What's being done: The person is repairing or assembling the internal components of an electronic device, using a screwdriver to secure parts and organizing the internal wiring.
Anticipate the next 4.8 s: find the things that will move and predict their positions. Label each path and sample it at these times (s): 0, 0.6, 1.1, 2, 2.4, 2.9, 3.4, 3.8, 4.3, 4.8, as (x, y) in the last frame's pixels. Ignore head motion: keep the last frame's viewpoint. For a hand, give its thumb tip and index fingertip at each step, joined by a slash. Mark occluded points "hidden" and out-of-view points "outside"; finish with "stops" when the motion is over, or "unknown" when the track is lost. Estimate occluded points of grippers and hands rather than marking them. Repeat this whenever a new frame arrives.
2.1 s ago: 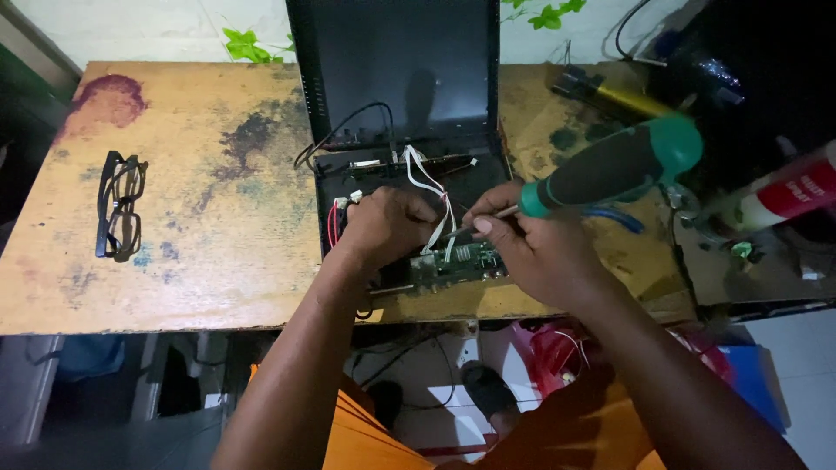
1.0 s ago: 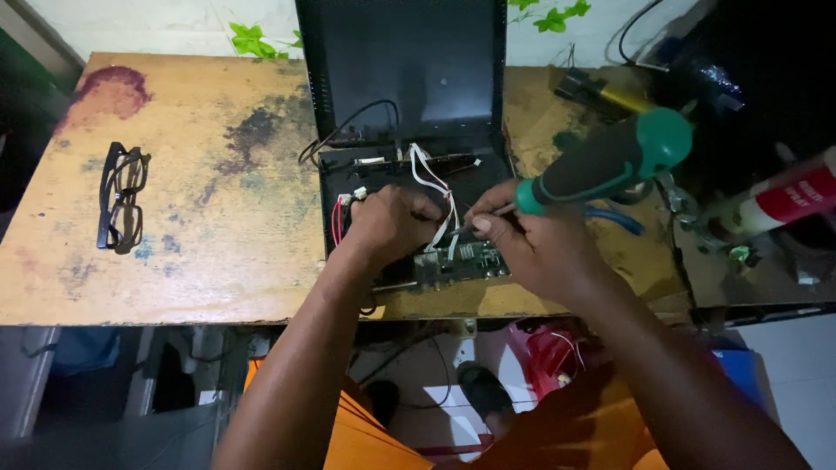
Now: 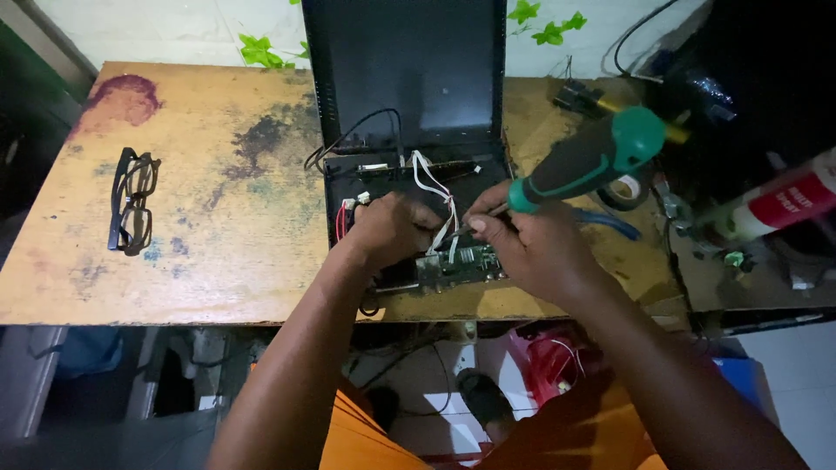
green and black screwdriver: (556, 176) (532, 151) (519, 133) (522, 135) (507, 142) (477, 141) (486, 140) (483, 135) (492, 132) (482, 135)
left hand: (433, 238)/(443, 230) (434, 239)/(444, 230) (427, 238)/(437, 234) (427, 237)/(433, 239) (428, 239)/(440, 240) (428, 238)/(430, 239) (437, 240)/(424, 239) (427, 240)/(429, 242) stops
right hand: (475, 220)/(476, 212) (464, 209)/(468, 203) (463, 208)/(475, 215) (461, 200)/(461, 213) (456, 199)/(451, 198) (445, 202)/(445, 205) (438, 201)/(445, 209) (452, 196)/(445, 196) (451, 192)/(449, 193) (448, 187)/(447, 197)

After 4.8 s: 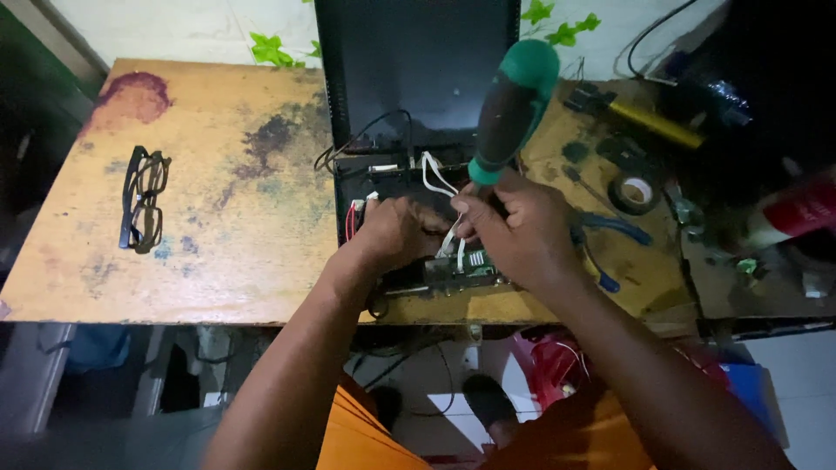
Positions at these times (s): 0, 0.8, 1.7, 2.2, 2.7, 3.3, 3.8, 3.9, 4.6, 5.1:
green and black screwdriver: (498, 138) (513, 131) (514, 125) (504, 129) (504, 121) (509, 134) (512, 132) stops
right hand: (462, 190)/(460, 200) (475, 191)/(471, 194) (475, 189)/(469, 193) (473, 188)/(467, 192) (477, 189)/(469, 185) (473, 196)/(468, 194) (474, 198)/(471, 200) (474, 198)/(469, 200) (481, 188)/(471, 192) (478, 185)/(473, 192)

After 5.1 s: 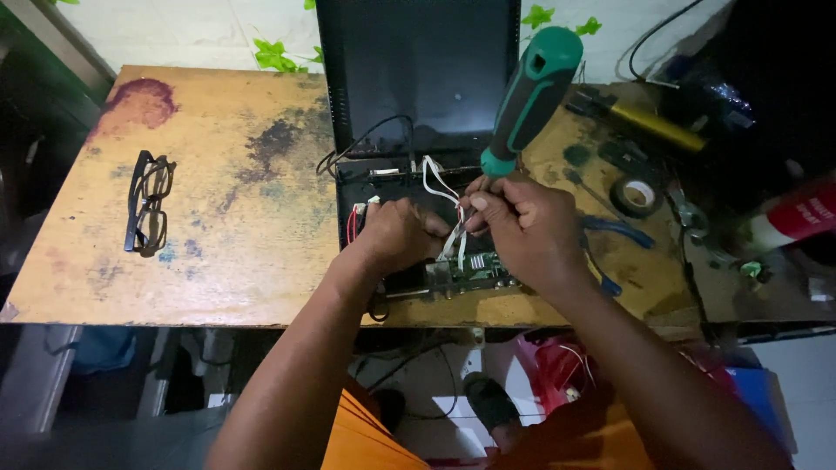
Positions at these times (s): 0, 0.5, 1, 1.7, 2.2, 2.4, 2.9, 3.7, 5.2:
green and black screwdriver: (515, 131) (517, 131) (522, 128) (508, 130) (506, 122) (504, 125) (504, 128) (517, 133) (574, 168)
left hand: (437, 244)/(447, 240) (437, 245)/(443, 244) (440, 242)/(443, 239) (437, 246)/(447, 244) (436, 243)/(445, 243) (437, 246)/(447, 243) (432, 244)/(443, 247) (439, 241)/(447, 237) (369, 228)/(364, 208)
right hand: (478, 189)/(473, 196) (477, 187)/(473, 196) (485, 192)/(476, 190) (472, 191)/(469, 198) (478, 182)/(466, 185) (473, 183)/(467, 186) (467, 181)/(463, 181) (482, 185)/(472, 195) (491, 217)/(486, 214)

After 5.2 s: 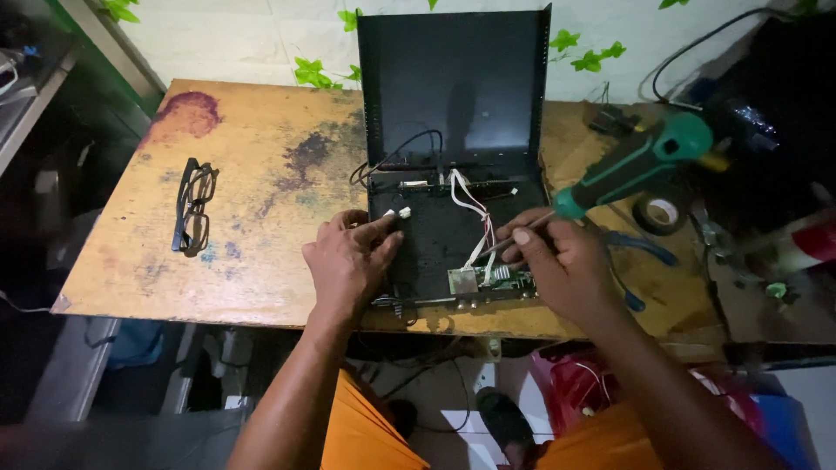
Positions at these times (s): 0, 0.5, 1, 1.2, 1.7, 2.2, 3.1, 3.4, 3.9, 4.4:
green and black screwdriver: (601, 185) (617, 199) (624, 200) (639, 197) (592, 192) (579, 198) (728, 249) (734, 249) (738, 251) (708, 247)
left hand: (399, 237)/(393, 218) (402, 239)/(398, 196) (410, 231)/(391, 206) (399, 237)/(393, 214) (390, 240)/(381, 226) (382, 245)/(384, 220) (378, 243)/(382, 216) (387, 241)/(389, 223) (383, 238)/(384, 215) (376, 235)/(370, 208)
right hand: (519, 229)/(513, 227) (530, 236)/(523, 235) (528, 231)/(515, 234) (534, 227)/(517, 229) (504, 226)/(489, 231) (602, 255)/(592, 264) (747, 295)/(749, 285) (736, 294)/(748, 294) (745, 315)/(757, 315) (716, 305)/(730, 310)

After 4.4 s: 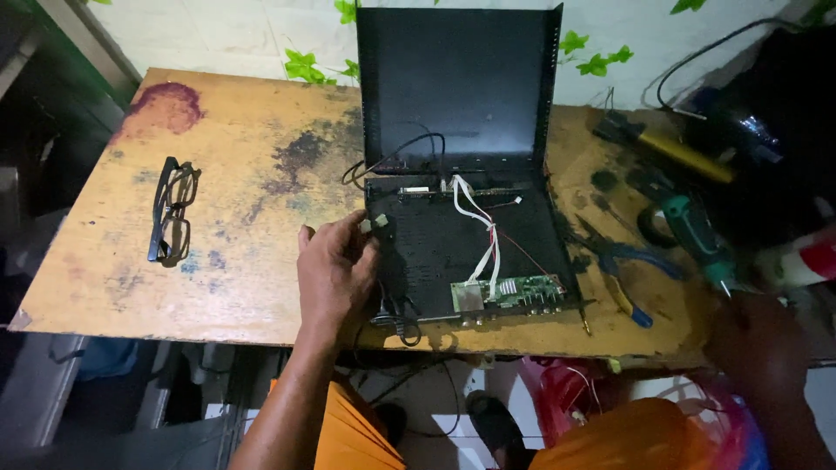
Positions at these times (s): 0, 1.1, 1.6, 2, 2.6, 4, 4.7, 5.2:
green and black screwdriver: (708, 258) (400, 198) (362, 214) (362, 216) (360, 219) (479, 120) (512, 171) (494, 172)
left hand: (373, 243)/(367, 213) (390, 252)/(381, 228) (399, 262)/(399, 241) (386, 258)/(386, 246) (389, 258)/(390, 245) (410, 257)/(407, 246) stops
right hand: (715, 317)/(728, 323) (464, 241)/(457, 232) (413, 240)/(413, 239) (409, 246)/(407, 241) (406, 250)/(408, 245) (482, 198)/(478, 198) (430, 219)/(423, 219) (419, 219)/(413, 220)

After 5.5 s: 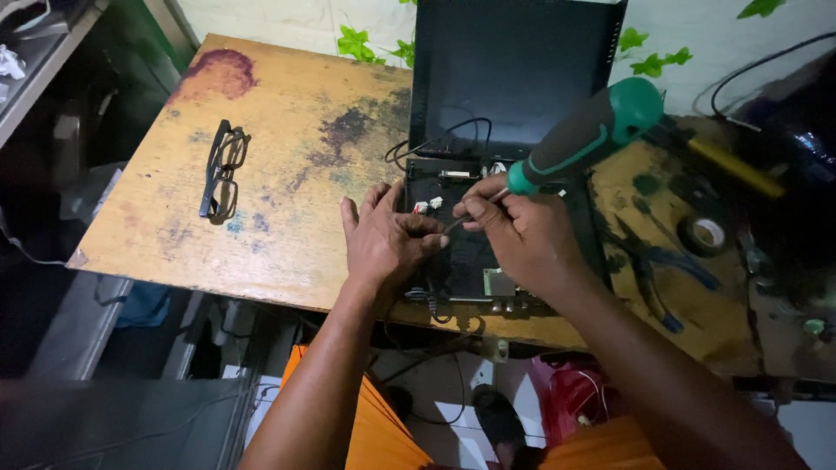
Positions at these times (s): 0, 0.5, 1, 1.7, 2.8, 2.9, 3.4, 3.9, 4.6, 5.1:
green and black screwdriver: (553, 157) (563, 151) (529, 153) (478, 138) (503, 129) (495, 127) (502, 128) (495, 134) (491, 134) (485, 142)
right hand: (471, 198)/(463, 200) (481, 192)/(471, 196) (466, 196)/(465, 196) (451, 202)/(454, 202) (455, 191)/(459, 196) (452, 192)/(457, 196) (456, 191)/(459, 188) (458, 190)/(456, 182) (456, 186)/(459, 188) (453, 193)/(455, 192)

